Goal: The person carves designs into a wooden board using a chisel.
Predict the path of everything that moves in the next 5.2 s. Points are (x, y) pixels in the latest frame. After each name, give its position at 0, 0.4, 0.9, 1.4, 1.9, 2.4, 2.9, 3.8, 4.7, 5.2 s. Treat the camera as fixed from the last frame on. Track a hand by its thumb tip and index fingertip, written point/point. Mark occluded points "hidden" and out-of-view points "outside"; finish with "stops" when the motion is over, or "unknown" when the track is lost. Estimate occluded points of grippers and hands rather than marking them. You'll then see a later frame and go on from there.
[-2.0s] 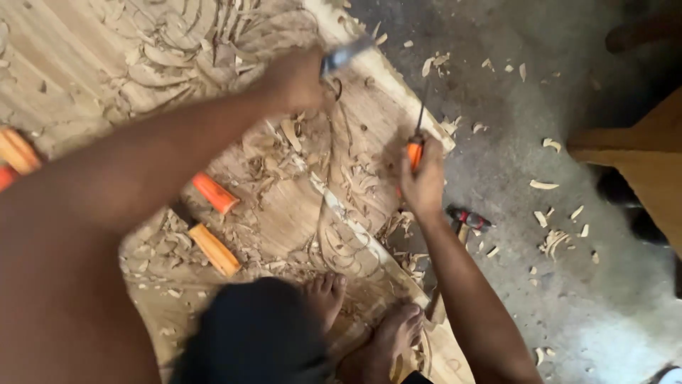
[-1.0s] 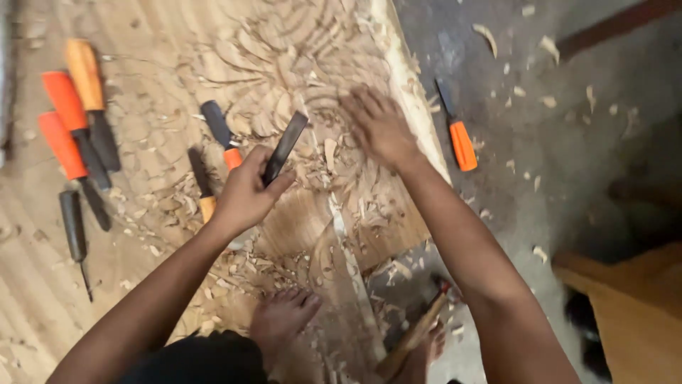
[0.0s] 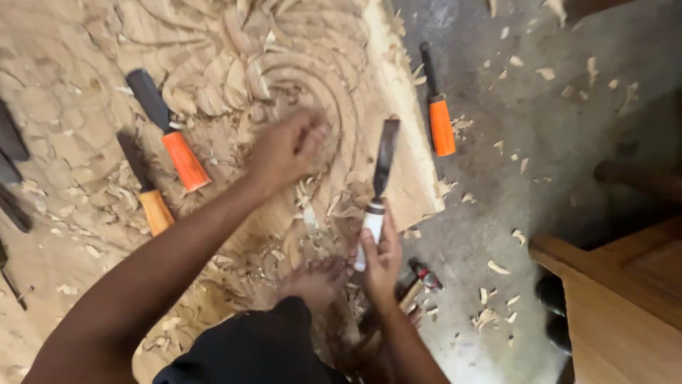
white-handled wide chisel: (377, 197) (335, 199) (341, 196) (352, 181) (308, 112) (326, 210) (322, 197) (341, 185) (346, 179) (349, 183)
left hand: (324, 122)/(319, 105) (331, 174)/(342, 184) (336, 170)/(347, 176) (344, 154)/(356, 162) (300, 102)/(309, 111) (320, 176)/(328, 178) (321, 174)/(332, 184) (336, 160)/(347, 165) (339, 158)/(351, 165) (339, 151)/(352, 156)
right hand: (364, 229)/(377, 200) (327, 235)/(345, 208) (333, 226)/(350, 195) (354, 214)/(365, 181) (325, 168)/(335, 125) (317, 241)/(336, 216) (304, 229)/(328, 202) (334, 217)/(350, 185) (344, 214)/(355, 182) (392, 235)/(383, 208)

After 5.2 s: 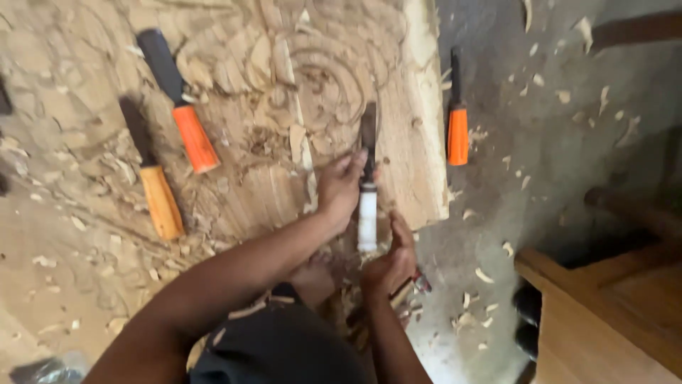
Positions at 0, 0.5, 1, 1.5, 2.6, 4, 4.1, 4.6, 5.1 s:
white-handled wide chisel: (368, 179) (376, 164) (331, 163) (432, 176) (374, 179) (356, 188) (359, 183) (372, 171) (384, 153)
left hand: (364, 145)/(374, 152) (368, 144)/(381, 158) (327, 144)/(341, 148) (345, 118)/(375, 91) (370, 156)/(365, 161) (361, 151)/(365, 158) (362, 149)/(367, 157) (368, 134)/(376, 138) (373, 123)/(379, 129)
right hand: (407, 238)/(399, 209) (431, 231)/(420, 202) (346, 207)/(358, 172) (409, 218)/(428, 189) (390, 216)/(382, 187) (346, 223)/(368, 193) (349, 219)/(370, 189) (367, 206)/(385, 173) (383, 196)/(398, 160)

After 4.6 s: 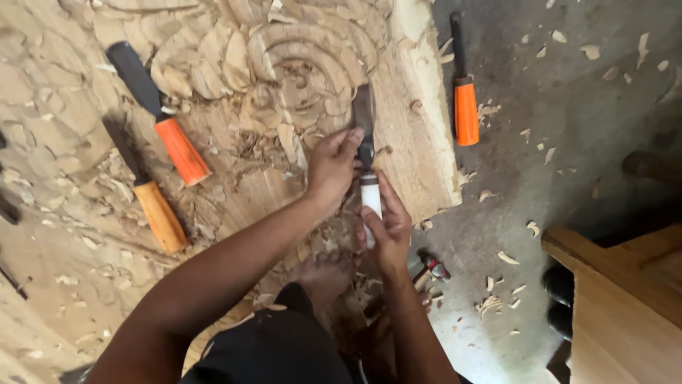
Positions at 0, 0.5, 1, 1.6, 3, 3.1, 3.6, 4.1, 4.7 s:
white-handled wide chisel: (368, 169) (379, 147) (346, 205) (358, 179) (360, 163) (363, 166) (370, 157) (345, 181) (344, 209)
left hand: (360, 128)/(370, 131) (363, 116)/(372, 121) (349, 171)/(357, 178) (354, 145)/(364, 146) (353, 140)/(367, 147) (355, 140)/(368, 147) (359, 133)/(375, 137) (338, 146)/(345, 159) (348, 175)/(341, 187)
right hand: (364, 207)/(381, 168) (382, 194)/(395, 153) (332, 241)/(356, 204) (346, 217)/(369, 178) (352, 205)/(370, 168) (355, 205)/(373, 167) (368, 199)/(382, 154) (340, 235)/(347, 187) (330, 247)/(355, 211)

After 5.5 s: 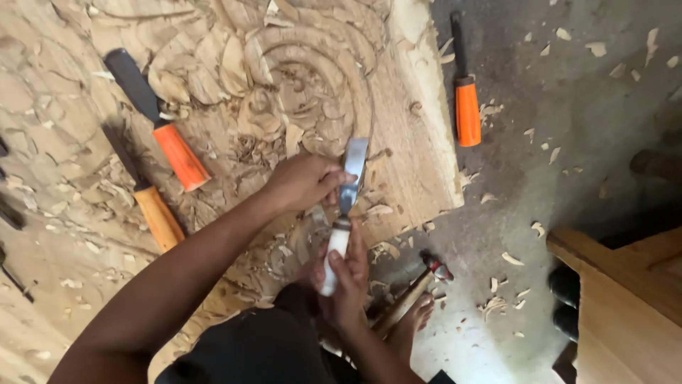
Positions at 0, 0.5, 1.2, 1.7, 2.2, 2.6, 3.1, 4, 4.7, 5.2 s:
white-handled wide chisel: (344, 217) (355, 194) (348, 188) (356, 187) (363, 155) (345, 196) (362, 168) (358, 182) (349, 176) (362, 187)
left hand: (348, 176)/(344, 186) (357, 156)/(352, 170) (347, 141)/(352, 156) (361, 152)/(351, 170) (354, 127)/(359, 135) (345, 154)/(340, 171) (355, 139)/(358, 147) (359, 149)/(356, 161) (344, 129)/(342, 151) (365, 154)/(358, 168)
right hand: (332, 251)/(353, 216) (347, 231)/(365, 193) (327, 229)/(345, 190) (348, 226)/(366, 190) (360, 197)/(373, 156) (326, 234)/(348, 198) (353, 209)/(372, 174) (348, 223)/(367, 187) (357, 218)/(372, 177) (355, 228)/(368, 190)

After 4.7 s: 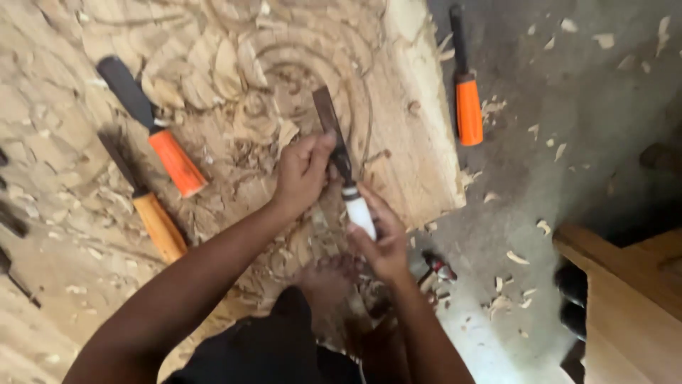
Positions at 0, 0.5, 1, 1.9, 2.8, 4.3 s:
white-handled wide chisel: (344, 176) (358, 187) (359, 154) (430, 172) (415, 174) (422, 170)
wide black-bladed chisel with orange handle: (153, 128) (153, 128) (153, 128) (153, 128) (153, 128) (124, 162)
chisel with yellow-orange handle: (142, 195) (142, 195) (142, 195) (142, 195) (142, 195) (158, 238)
left hand: (337, 129)/(337, 150) (360, 154)/(353, 167) (352, 122)/(355, 138) (360, 223)/(365, 215) (348, 285)/(354, 266) (171, 201)/(148, 181)
right hand: (354, 219)/(368, 177) (351, 229)/(365, 190) (361, 199)/(373, 156) (406, 217)/(426, 181) (393, 219)/(413, 181) (392, 212)/(417, 178)

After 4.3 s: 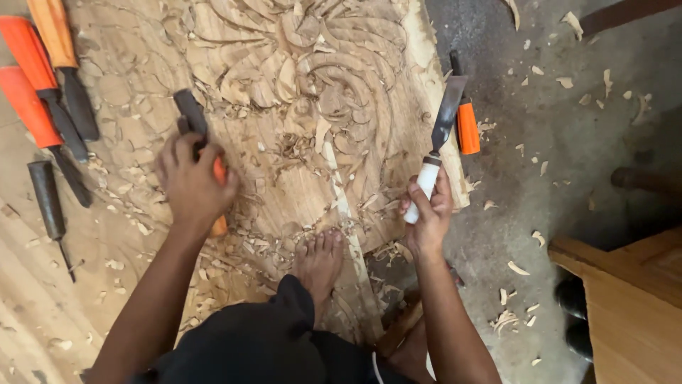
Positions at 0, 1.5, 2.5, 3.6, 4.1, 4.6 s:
white-handled wide chisel: (435, 153) (434, 22) (437, 28) outside outside outside
wide black-bladed chisel with orange handle: (202, 137) (141, 237) stops
chisel with yellow-orange handle: (210, 208) (133, 254) stops
bunch of orange and yellow-handled chisels: (50, 101) (50, 101) (15, 54) outside hidden hidden
left hand: (231, 172)/(219, 151) (320, 155)/(330, 143) (52, 61)/outside outside outside outside
right hand: (411, 187)/(430, 162) (402, 66)/(432, 36) (399, 68)/(433, 43) outside outside outside

